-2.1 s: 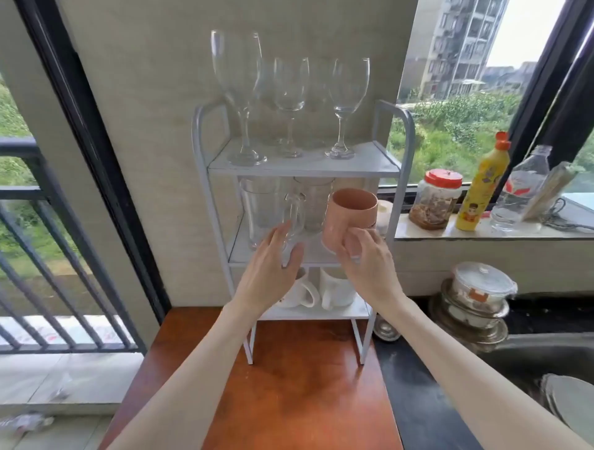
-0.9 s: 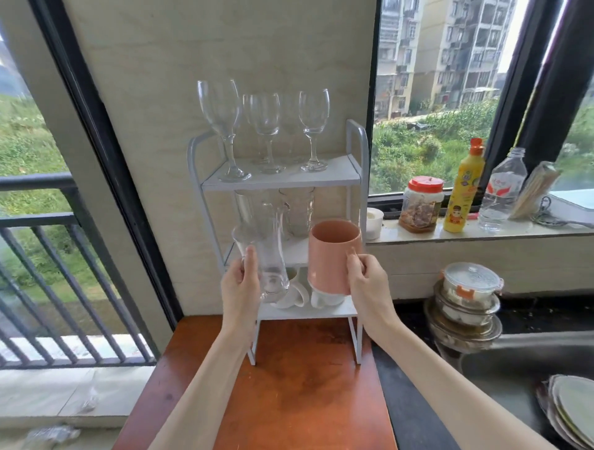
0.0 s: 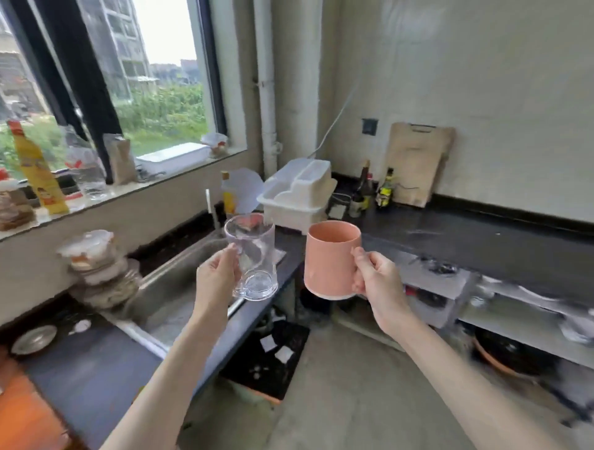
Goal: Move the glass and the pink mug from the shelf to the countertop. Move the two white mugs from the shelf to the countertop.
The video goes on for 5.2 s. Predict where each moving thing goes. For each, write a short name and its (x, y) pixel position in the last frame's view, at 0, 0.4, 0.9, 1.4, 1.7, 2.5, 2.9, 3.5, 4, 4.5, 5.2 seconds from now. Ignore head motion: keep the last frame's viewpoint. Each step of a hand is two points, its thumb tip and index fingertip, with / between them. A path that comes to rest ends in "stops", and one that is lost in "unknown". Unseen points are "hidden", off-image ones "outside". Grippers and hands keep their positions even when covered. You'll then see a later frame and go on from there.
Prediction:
smooth clear glass mug: (251, 257) (466, 228) (504, 203) (513, 192) (511, 199) (494, 203) (494, 200) (493, 203) (493, 203) hidden hidden
pink mug: (331, 260) (551, 239) (572, 212) (565, 203) (551, 205) (516, 208) (512, 211) (519, 199) (553, 177) hidden hidden
left hand: (234, 247)/(235, 266) (442, 216)/(442, 232) (491, 196)/(490, 206) (502, 190)/(500, 195) (500, 201)/(503, 202) (488, 206)/(490, 210) (488, 204)/(492, 208) (490, 198)/(480, 195) (491, 185)/(477, 177) (472, 221)/(450, 211) (442, 433)/(397, 438)
right hand: (356, 247)/(357, 269) (582, 234)/(579, 251) outside/(588, 218) (581, 200)/(578, 207) (559, 202)/(555, 205) (520, 210)/(517, 213) (514, 215)/(511, 218) (524, 200)/(522, 203) (508, 182)/(499, 173) (480, 214)/(460, 198) (421, 355)/(383, 330)

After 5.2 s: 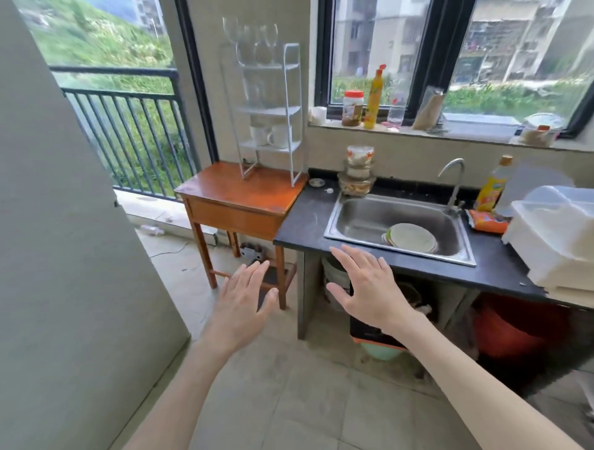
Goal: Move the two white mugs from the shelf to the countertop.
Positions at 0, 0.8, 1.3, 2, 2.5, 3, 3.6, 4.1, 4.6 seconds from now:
white mug: (260, 135) (260, 135) (260, 135) (260, 135) (256, 135) (246, 145) (284, 191) (404, 298) outside
white mug with purple print: (280, 135) (280, 135) (280, 135) (280, 135) (279, 136) (268, 148) (314, 211) (469, 386) outside
left hand: (275, 285)/(267, 257) (228, 174)/(227, 163) (234, 152)/(236, 145) (263, 132)/(267, 133) (256, 131)/(262, 139) (239, 142)/(239, 147) (278, 183)/(272, 190) (397, 280)/(379, 283) outside
right hand: (328, 282)/(331, 245) (263, 172)/(265, 153) (255, 152)/(261, 139) (270, 135)/(270, 136) (271, 135)/(270, 139) (269, 149)/(264, 153) (311, 215)/(301, 217) (457, 402)/(436, 402) outside

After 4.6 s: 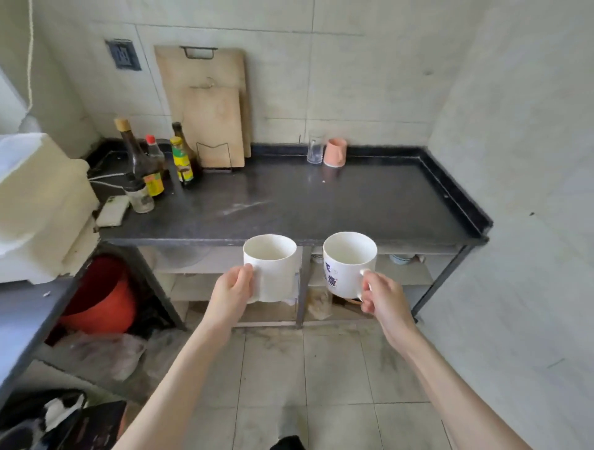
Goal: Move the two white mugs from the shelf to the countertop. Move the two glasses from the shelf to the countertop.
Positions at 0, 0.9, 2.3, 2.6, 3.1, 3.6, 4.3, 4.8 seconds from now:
white mug: (270, 267) (350, 161) (357, 151) stops
white mug with purple print: (349, 264) (385, 165) (376, 151) stops
left hand: (248, 263)/(244, 285) (343, 166)/(347, 170) (358, 154)/(361, 160) (354, 155)/(350, 157) (316, 160)/(304, 149) (206, 310)/(166, 304) unknown
right hand: (363, 274)/(370, 290) (392, 171)/(395, 173) (379, 157)/(374, 159) (381, 153)/(381, 156) (332, 150)/(325, 140) (231, 264)/(201, 247) unknown

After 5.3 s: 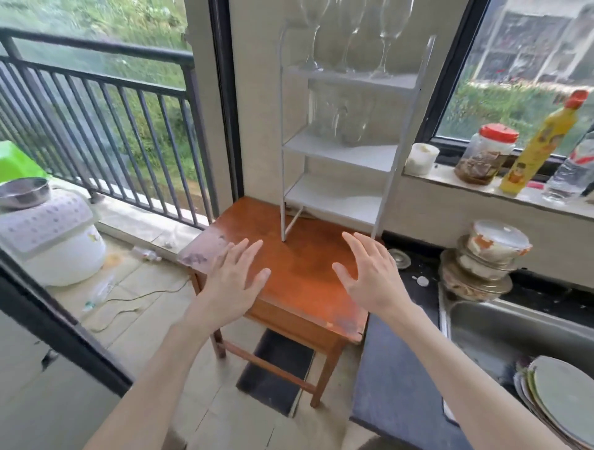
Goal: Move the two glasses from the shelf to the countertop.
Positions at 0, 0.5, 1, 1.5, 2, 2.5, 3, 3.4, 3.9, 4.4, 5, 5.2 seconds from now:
vertically ribbed glass mug: (325, 119) (325, 119) (325, 119) (318, 113) (288, 144) (343, 256) outside hidden hidden hidden hidden hidden
grid-patterned glass mug: (353, 123) (353, 123) (353, 123) (347, 121) (336, 153) (426, 289) hidden hidden hidden hidden hidden hidden
left hand: (265, 267)/(259, 239) (302, 162)/(301, 143) (315, 106)/(326, 110) (317, 103)/(320, 121) (274, 122)/(270, 147) (335, 223)/(315, 241) outside unknown
right hand: (335, 262)/(345, 230) (331, 160)/(342, 143) (338, 122)/(327, 121) (347, 108)/(342, 126) (342, 152)/(332, 171) (439, 307)/(424, 332) unknown

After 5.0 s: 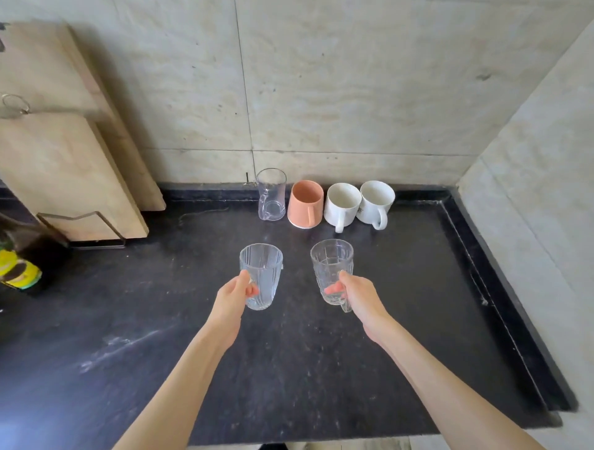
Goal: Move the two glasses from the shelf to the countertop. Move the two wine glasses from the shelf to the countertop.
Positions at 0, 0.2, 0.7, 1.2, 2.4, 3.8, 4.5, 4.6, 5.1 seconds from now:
vertically ribbed glass mug: (261, 276) (260, 252) (266, 226) stops
grid-patterned glass mug: (332, 271) (317, 250) (305, 232) (304, 231) (299, 238) stops
left hand: (245, 276)/(251, 294) (250, 256)/(250, 271) (255, 235)/(264, 248) (260, 230)/(266, 241) outside unknown
right hand: (343, 274)/(324, 294) (325, 257)/(308, 270) (305, 248)/(295, 253) (302, 247)/(297, 250) outside unknown

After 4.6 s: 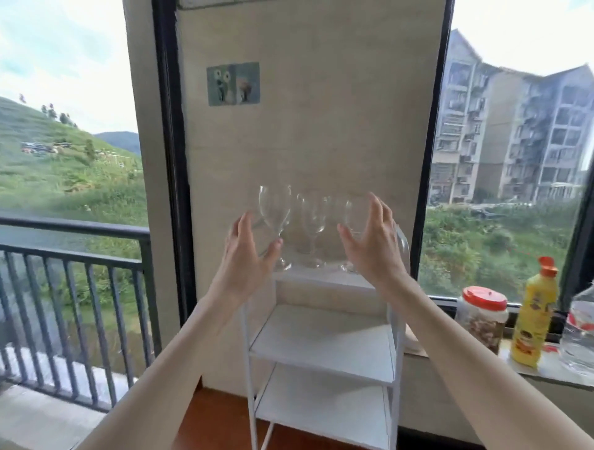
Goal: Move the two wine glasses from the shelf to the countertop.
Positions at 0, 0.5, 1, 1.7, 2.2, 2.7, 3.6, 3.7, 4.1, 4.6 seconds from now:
large wine glass: (276, 223) (279, 224) (304, 239) hidden hidden hidden hidden hidden hidden hidden
smaller wine glass: (354, 230) (356, 234) (403, 250) hidden hidden hidden hidden hidden hidden hidden
left hand: (279, 237)/(249, 205) (297, 205)/(262, 187) (329, 204)/(295, 182) unknown
right hand: (340, 223)/(370, 192) (337, 215)/(373, 207) (377, 217)/(413, 201) unknown

